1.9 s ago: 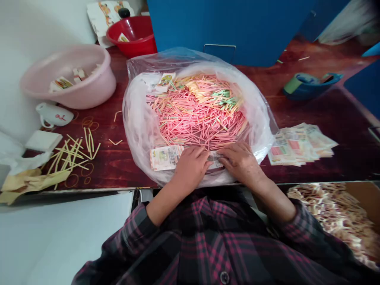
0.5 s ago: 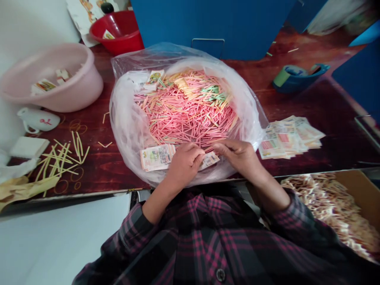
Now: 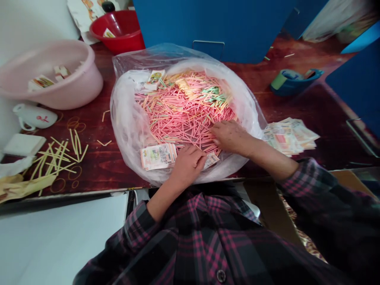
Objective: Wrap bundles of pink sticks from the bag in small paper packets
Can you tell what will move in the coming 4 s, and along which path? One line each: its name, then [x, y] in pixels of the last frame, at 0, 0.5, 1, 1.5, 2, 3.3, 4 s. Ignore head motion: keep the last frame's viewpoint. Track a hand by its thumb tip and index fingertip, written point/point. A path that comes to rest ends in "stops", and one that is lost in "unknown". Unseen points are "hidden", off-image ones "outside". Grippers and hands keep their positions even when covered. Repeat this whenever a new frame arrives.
small printed paper packet: [210, 160] [210, 159] [205, 152] [201, 148] [197, 149] hidden [198, 151]
bundle of pink sticks: hidden [220, 127] [224, 123] [226, 128] [220, 133] [222, 134] [207, 140]
left hand: [206, 155]/[206, 159] [205, 155]/[205, 159] [200, 149]/[200, 152] [196, 146]/[196, 149] [197, 143]/[197, 146] unknown
right hand: [214, 137]/[211, 136] [212, 128]/[215, 135] [212, 129]/[210, 132] [227, 119]/[220, 120] [221, 131]/[217, 130] [225, 131]/[220, 131] [209, 138]/[206, 126]

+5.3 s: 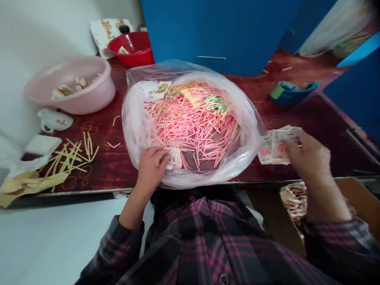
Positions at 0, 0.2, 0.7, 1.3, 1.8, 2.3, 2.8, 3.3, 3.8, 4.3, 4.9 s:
small printed paper packet: hidden hidden [171, 159] [182, 156] [199, 165] [210, 181] [210, 173] [218, 177] [217, 177] [213, 169] [204, 159]
left hand: [169, 155]/[171, 152] [168, 155]/[170, 154] [164, 152]/[166, 155] [182, 158]/[172, 137] [197, 162]/[198, 162] [209, 176]/[209, 181] [205, 168]/[207, 172] [215, 173]/[214, 177] [212, 172]/[213, 176] [210, 164]/[210, 168] [202, 155]/[200, 160]
right hand: [285, 139]/[287, 132] [285, 134]/[286, 120] [187, 153]/[186, 159] [188, 155]/[187, 156] [202, 157]/[206, 168] [225, 160]/[223, 161] [224, 148]/[219, 149] [214, 145]/[205, 143] [203, 142]/[198, 141] [204, 127]/[205, 134] [199, 133]/[207, 137]

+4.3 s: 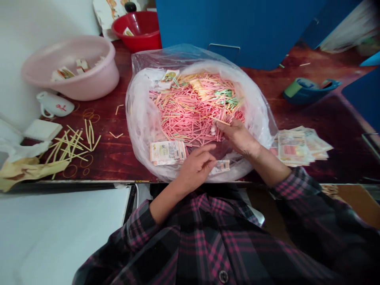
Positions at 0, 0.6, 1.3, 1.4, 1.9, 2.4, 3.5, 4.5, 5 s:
small printed paper packet: [220, 166] [212, 155] [204, 147] [203, 145] [197, 146] [222, 174] [218, 143] [204, 140] [206, 143]
bundle of pink sticks: [218, 127] [216, 126] [222, 127] [223, 125] [223, 135] [215, 142] hidden [228, 133] [243, 123]
left hand: [217, 161]/[216, 165] [209, 151]/[206, 156] [203, 144]/[195, 148] [202, 143]/[194, 148] [196, 143]/[189, 150] [218, 169]/[215, 174] [216, 135]/[211, 143] [201, 135]/[198, 137] [203, 138]/[199, 140]
right hand: [213, 122]/[213, 129] [208, 128]/[215, 133] [211, 116]/[214, 127] [217, 110]/[216, 121] [223, 139]/[214, 134] [220, 143]/[212, 143] [197, 141]/[205, 144] [210, 134]/[211, 135] [235, 114]/[226, 128]

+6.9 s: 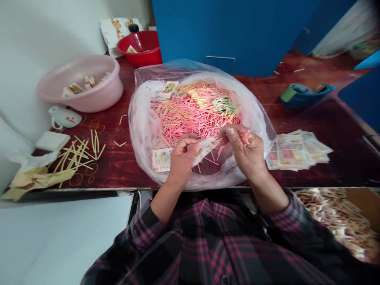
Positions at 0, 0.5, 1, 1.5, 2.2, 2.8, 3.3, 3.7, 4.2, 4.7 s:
small printed paper packet: [205, 149] [211, 156] [212, 153] [212, 157] [210, 160] [209, 158] [212, 157] [208, 155] [209, 148] [291, 147]
bundle of pink sticks: [240, 136] [228, 148] [227, 146] [245, 136] [231, 142] [230, 153] [212, 143] [209, 149] hidden hidden
left hand: [202, 143]/[197, 145] [210, 153]/[209, 152] [208, 151]/[205, 155] [210, 149]/[206, 152] [212, 151]/[207, 154] [212, 151]/[206, 156] [211, 149]/[207, 154] [207, 143]/[204, 149] [208, 149]/[200, 137] [171, 153]/[174, 149]
right hand: [223, 130]/[217, 138] [211, 153]/[225, 160] [215, 144]/[215, 150] [264, 109]/[236, 124] [242, 123]/[224, 132] [226, 143]/[213, 142] [212, 132]/[201, 139] [212, 132]/[205, 127] [205, 143]/[208, 148] [291, 141]/[289, 137]

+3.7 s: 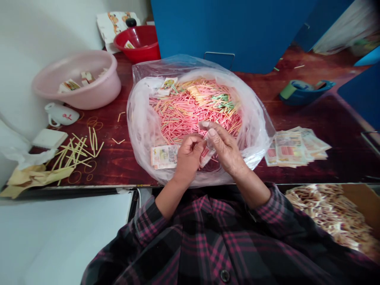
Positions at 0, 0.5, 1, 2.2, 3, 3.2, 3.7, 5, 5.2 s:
small printed paper packet: [207, 150] [208, 143] [289, 143] [284, 145] stops
small printed paper packet: hidden hidden hidden [205, 160] [211, 168] [210, 168] [210, 168] [218, 182] [219, 183]
left hand: [207, 140]/[203, 145] [207, 145]/[199, 134] [171, 150]/[173, 146] [202, 158]/[198, 144] [206, 165]/[206, 169] [205, 164]/[206, 169] [204, 166]/[205, 170] [214, 178]/[214, 182] [214, 178]/[213, 183]
right hand: [211, 128]/[204, 123] [205, 140]/[207, 145] [290, 138]/[288, 134] [209, 158]/[208, 159] [209, 138]/[197, 137] [206, 137]/[200, 138] [209, 136]/[206, 134] [215, 139]/[216, 140] [205, 146]/[209, 144]

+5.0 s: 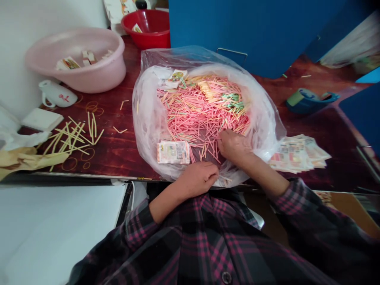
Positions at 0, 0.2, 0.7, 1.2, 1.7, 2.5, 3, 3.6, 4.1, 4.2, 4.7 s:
small printed paper packet: [221, 181] [221, 182] [223, 181] [223, 179] [221, 172] [209, 145] [201, 136] [223, 142] [196, 133] [206, 142] [213, 153]
bundle of pink sticks: hidden hidden [219, 139] [225, 127] [225, 127] [223, 133] [224, 130] [229, 128] [239, 123] [228, 130] [214, 129]
left hand: [217, 177]/[216, 181] [217, 177]/[215, 182] [217, 176]/[214, 181] [218, 176]/[216, 181] [216, 167]/[215, 171] [204, 141]/[204, 145] [196, 134]/[193, 138] [217, 140]/[209, 145] [190, 132]/[186, 135] [202, 140]/[196, 144] [211, 151]/[205, 154]
right hand: [221, 138]/[221, 139] [209, 144]/[214, 142] [220, 141]/[219, 139] [219, 130]/[221, 137] [219, 131]/[214, 137] [215, 137]/[210, 134] [217, 131]/[215, 133] [230, 119]/[221, 127] [229, 123]/[234, 133] [222, 130]/[226, 137] [208, 128]/[213, 131]

